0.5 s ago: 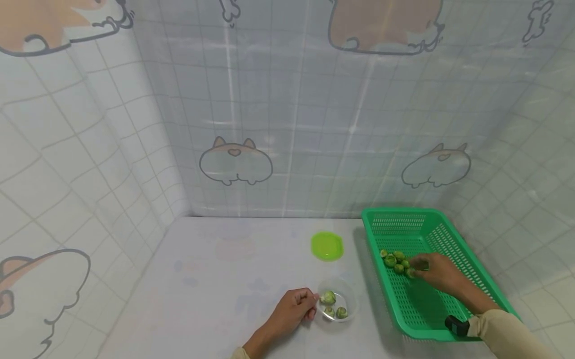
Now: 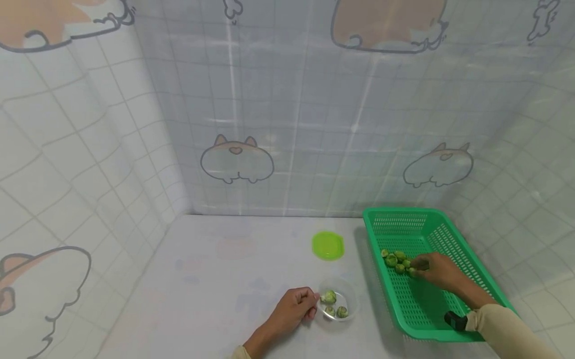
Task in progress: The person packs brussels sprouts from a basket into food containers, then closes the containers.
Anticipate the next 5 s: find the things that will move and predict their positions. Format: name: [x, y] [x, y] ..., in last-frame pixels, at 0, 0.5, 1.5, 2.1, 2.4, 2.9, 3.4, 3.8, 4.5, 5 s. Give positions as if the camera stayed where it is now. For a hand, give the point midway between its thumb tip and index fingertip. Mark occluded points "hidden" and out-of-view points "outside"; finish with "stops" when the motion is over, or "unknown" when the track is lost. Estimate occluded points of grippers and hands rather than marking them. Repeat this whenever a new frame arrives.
green brussels sprout with pale stem: [412, 271] [414, 272] [414, 269] [411, 263] [408, 260] [401, 255] [396, 257] [391, 258] [379, 265] [367, 271]
right hand: [407, 273] [408, 273] [408, 271] [406, 264] [403, 262] [398, 256] [395, 257] [389, 259] [375, 265] [364, 271]

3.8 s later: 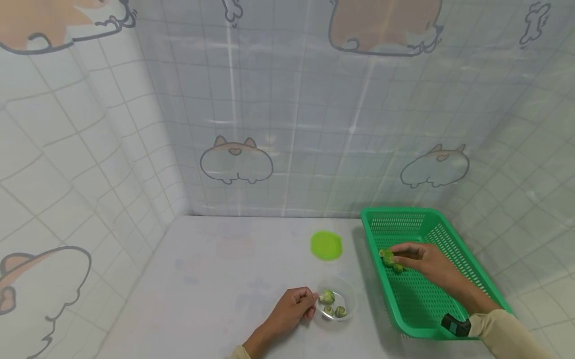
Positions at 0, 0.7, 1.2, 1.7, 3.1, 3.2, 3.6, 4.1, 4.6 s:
green brussels sprout with pale stem: [389, 256] [377, 264] [365, 269] [354, 277] [337, 296] stops
right hand: [387, 258] [373, 265] [362, 270] [350, 278] [331, 302] stops

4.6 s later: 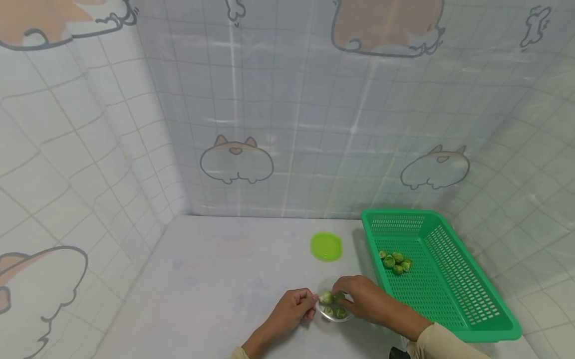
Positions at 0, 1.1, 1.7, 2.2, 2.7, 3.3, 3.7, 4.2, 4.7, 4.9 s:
right hand: [327, 304] [338, 285] [351, 275] [366, 265] [381, 259] [396, 259] [403, 262] [404, 264] [400, 267] [400, 269]

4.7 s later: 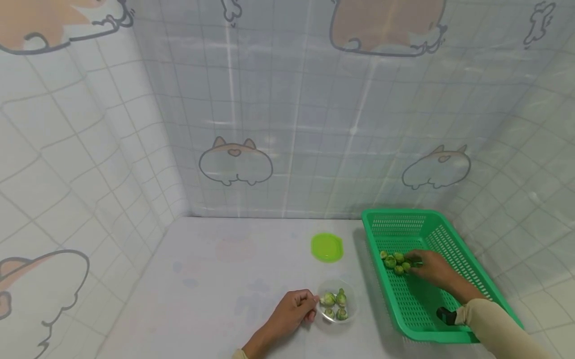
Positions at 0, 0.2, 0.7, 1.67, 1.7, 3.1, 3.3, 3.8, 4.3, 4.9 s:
round green brussels sprout: [407, 266] [407, 267] [408, 269] [408, 263] [408, 263] [391, 254] [387, 256] [381, 260] [369, 269] [353, 287]
right hand: [401, 268] [401, 270] [401, 271] [401, 266] [401, 266] [385, 256] [381, 258] [373, 263] [361, 273] [346, 290]

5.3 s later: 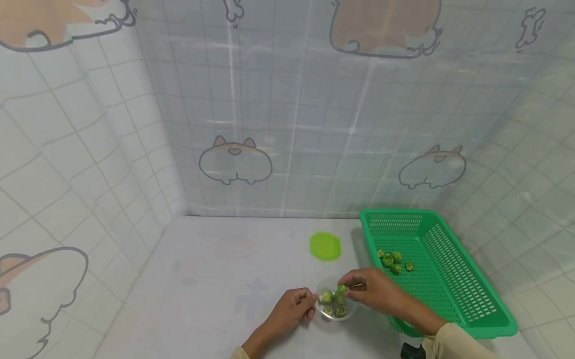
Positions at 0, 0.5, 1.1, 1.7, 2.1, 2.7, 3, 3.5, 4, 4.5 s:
round green brussels sprout: [342, 290] [330, 297] [326, 300] stops
right hand: [334, 294] [321, 303] [316, 305] [313, 308] [313, 308] [319, 300] [324, 291] [338, 275] [364, 252] [382, 248]

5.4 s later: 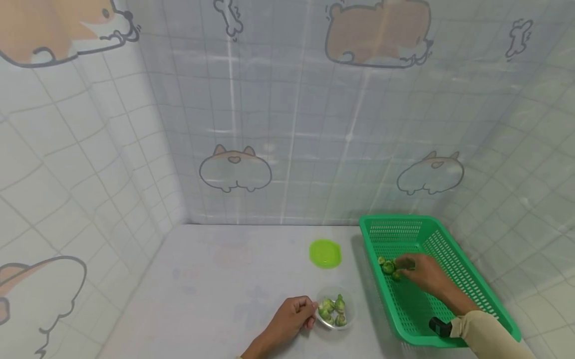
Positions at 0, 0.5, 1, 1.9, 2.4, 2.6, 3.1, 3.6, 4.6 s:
round green brussels sprout: [396, 275] [397, 275] [396, 275] [396, 272] [394, 267] [393, 267] [387, 266] [380, 267] [349, 287]
right hand: [392, 271] [392, 275] [391, 278] [391, 275] [389, 270] [388, 270] [383, 266] [376, 268] [344, 288]

